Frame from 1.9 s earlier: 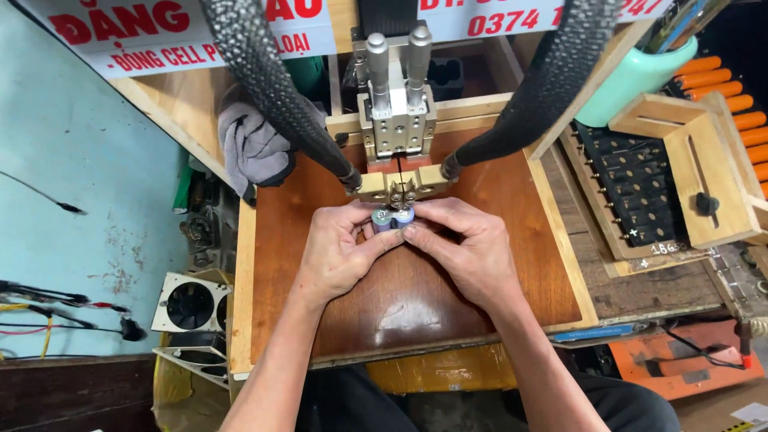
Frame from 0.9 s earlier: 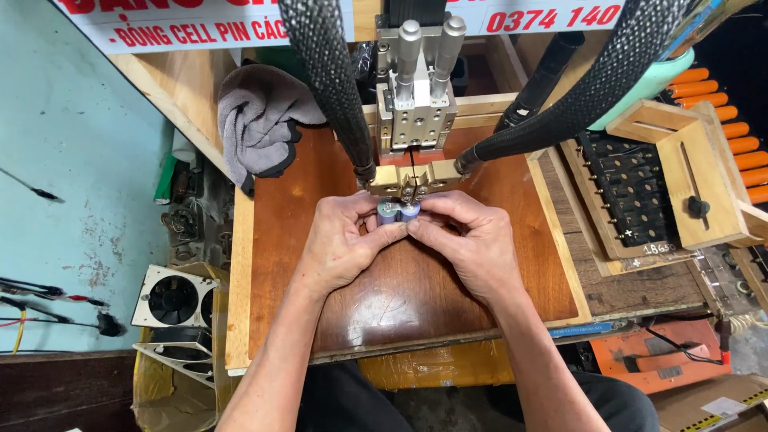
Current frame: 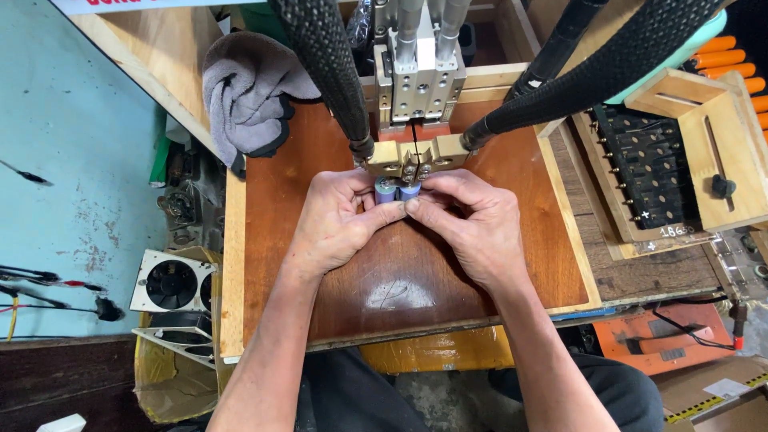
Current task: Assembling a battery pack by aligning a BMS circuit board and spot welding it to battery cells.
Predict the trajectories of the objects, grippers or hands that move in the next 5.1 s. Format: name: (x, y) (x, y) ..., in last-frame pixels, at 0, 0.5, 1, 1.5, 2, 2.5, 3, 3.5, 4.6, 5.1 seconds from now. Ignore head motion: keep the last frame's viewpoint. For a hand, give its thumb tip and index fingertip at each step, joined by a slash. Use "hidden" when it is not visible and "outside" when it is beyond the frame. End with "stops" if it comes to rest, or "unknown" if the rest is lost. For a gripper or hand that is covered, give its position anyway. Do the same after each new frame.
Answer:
purple two-cell battery pack with green BMS board: (397, 191) (397, 192) (396, 192) (397, 195) (398, 213) (405, 236) (407, 236) (402, 228) (407, 197) (403, 194)
left hand: (416, 204)/(395, 213) (414, 204)/(394, 209) (415, 205)/(396, 206) (414, 208)/(402, 205) (415, 234)/(412, 203) (416, 240)/(420, 216) (419, 240)/(420, 218) (421, 241)/(413, 225) (426, 210)/(410, 213) (424, 206)/(409, 207)
right hand: (406, 204)/(417, 185) (405, 205)/(416, 186) (405, 205)/(416, 186) (404, 209)/(414, 185) (405, 232)/(410, 202) (411, 247)/(416, 220) (416, 248)/(418, 219) (411, 246)/(414, 216) (415, 209)/(423, 184) (422, 201)/(426, 178)

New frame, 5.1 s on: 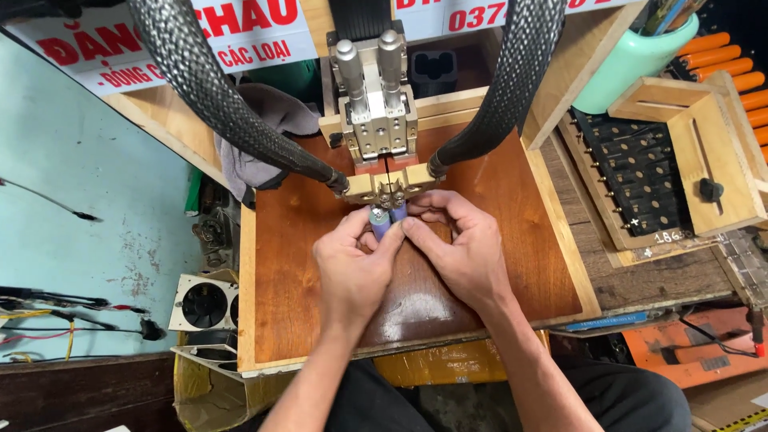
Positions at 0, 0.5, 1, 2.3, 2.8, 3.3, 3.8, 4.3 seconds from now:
purple two-cell battery pack with green BMS board: (388, 217) (386, 224) (392, 225) (404, 222) (403, 220) (400, 225) stops
left hand: (409, 227)/(395, 228) (392, 245)/(387, 228) (407, 243)/(393, 225) (373, 197)/(379, 202) (392, 209)/(393, 221) (394, 249)/(400, 212) (391, 231)/(396, 226) (389, 208)/(396, 231)
right hand: (405, 223)/(407, 201) (396, 226)/(393, 203) (400, 237)/(394, 205) (396, 231)/(414, 209) (399, 231)/(412, 212) (402, 230)/(410, 213) (400, 232)/(409, 218) (399, 232)/(408, 220)

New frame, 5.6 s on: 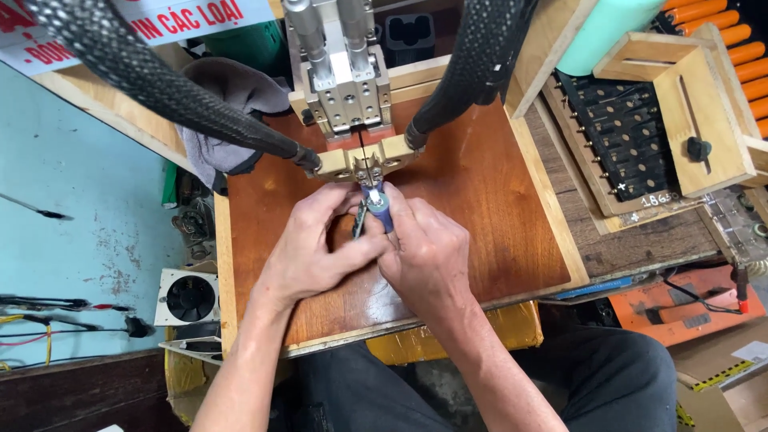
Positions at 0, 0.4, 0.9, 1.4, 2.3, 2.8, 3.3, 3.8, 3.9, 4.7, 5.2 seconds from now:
left hand: (383, 234)/(376, 196) (386, 215)/(371, 192) (384, 214)/(379, 184) (386, 215)/(374, 192) (364, 201)/(378, 176) (364, 206)/(374, 182) (350, 204)/(367, 184) (376, 202)/(388, 191) (376, 198)/(392, 190) (402, 221)/(389, 190) (407, 221)/(395, 192)
right hand: (378, 213)/(385, 185) (382, 229)/(387, 191) (420, 219)/(421, 200) (390, 212)/(385, 192) (395, 214)/(404, 195) (401, 218)/(408, 197) (382, 221)/(385, 197) (385, 217)/(390, 200) (385, 219)/(393, 201) (401, 221)/(402, 203) (401, 221)/(399, 200)

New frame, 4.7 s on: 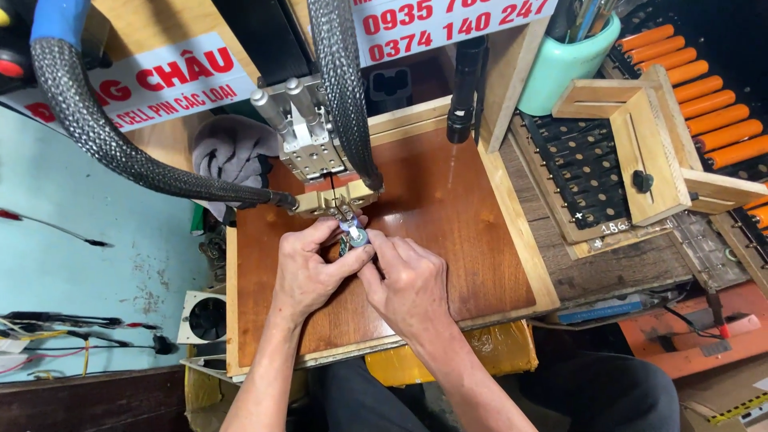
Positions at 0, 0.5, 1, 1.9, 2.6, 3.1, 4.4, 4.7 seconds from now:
left hand: (371, 252)/(359, 225) (374, 252)/(363, 227) (376, 249)/(359, 237) (378, 249)/(360, 239) (361, 250)/(336, 256) (362, 250)/(347, 253) (361, 252)/(343, 254) (360, 251)/(329, 257)
right hand: (367, 253)/(367, 237) (368, 252)/(365, 234) (357, 222)/(359, 206) (352, 257)/(343, 231) (351, 269)/(350, 226) stops

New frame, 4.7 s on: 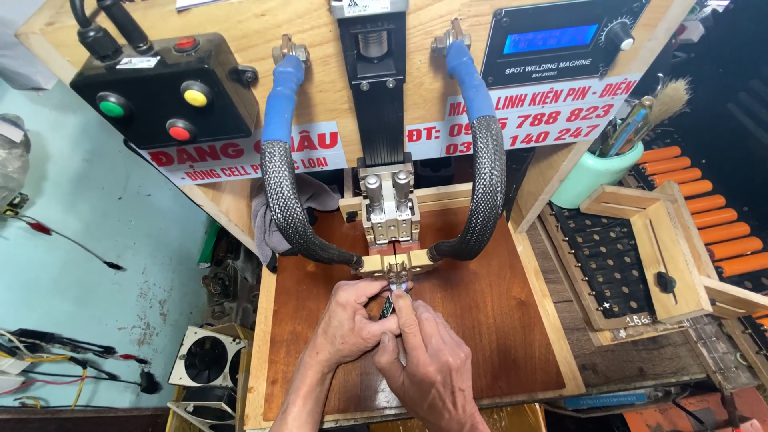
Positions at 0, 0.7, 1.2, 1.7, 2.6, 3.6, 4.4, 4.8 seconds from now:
purple two-cell battery pack with green BMS board: (397, 294) (398, 293) (399, 295) (398, 295) (397, 296) (394, 367) outside outside
left hand: (399, 315)/(371, 317) (401, 312)/(390, 311) (404, 309)/(395, 312) (403, 309)/(405, 304) (402, 309)/(391, 315) (411, 374)/(397, 335) outside outside
right hand: (393, 330)/(399, 291) (391, 336)/(409, 301) (391, 335)/(409, 303) (389, 337)/(406, 303) (388, 338)/(407, 304) (434, 348)/(410, 332) outside outside

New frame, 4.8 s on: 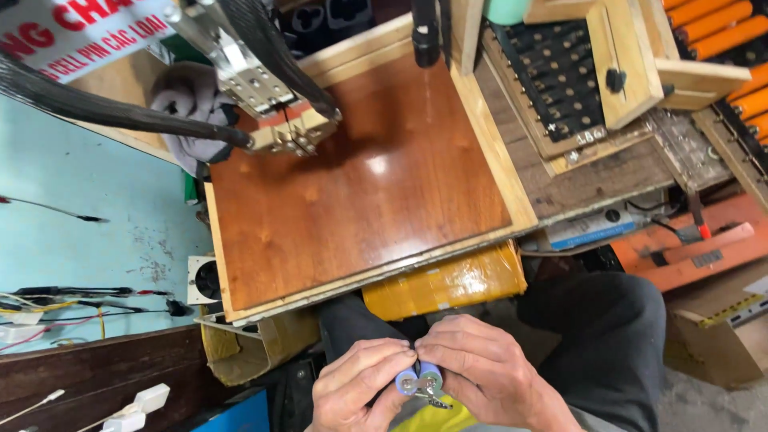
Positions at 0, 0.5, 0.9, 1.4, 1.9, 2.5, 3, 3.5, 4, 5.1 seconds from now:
purple two-cell battery pack with green BMS board: (419, 380) (428, 391) (425, 385) (422, 371) (420, 368) (423, 352) (423, 379) (430, 379) (425, 377) (409, 387)
left hand: (416, 381)/(415, 355) (431, 392)/(425, 367) (430, 390)/(425, 368) (409, 360)/(424, 351) (411, 366)/(422, 351) (414, 391)/(405, 336) (425, 401)/(409, 356) (427, 403)/(424, 353) (433, 406)/(424, 347) (419, 407)/(421, 362)
right hand: (426, 374)/(418, 352) (435, 379)/(427, 363) (433, 386)/(425, 368) (436, 364)/(427, 375) (433, 366)/(420, 371) (425, 366)/(421, 345) (430, 402)/(424, 350) (445, 398)/(433, 353) (439, 398)/(434, 380) (424, 380)/(419, 381)

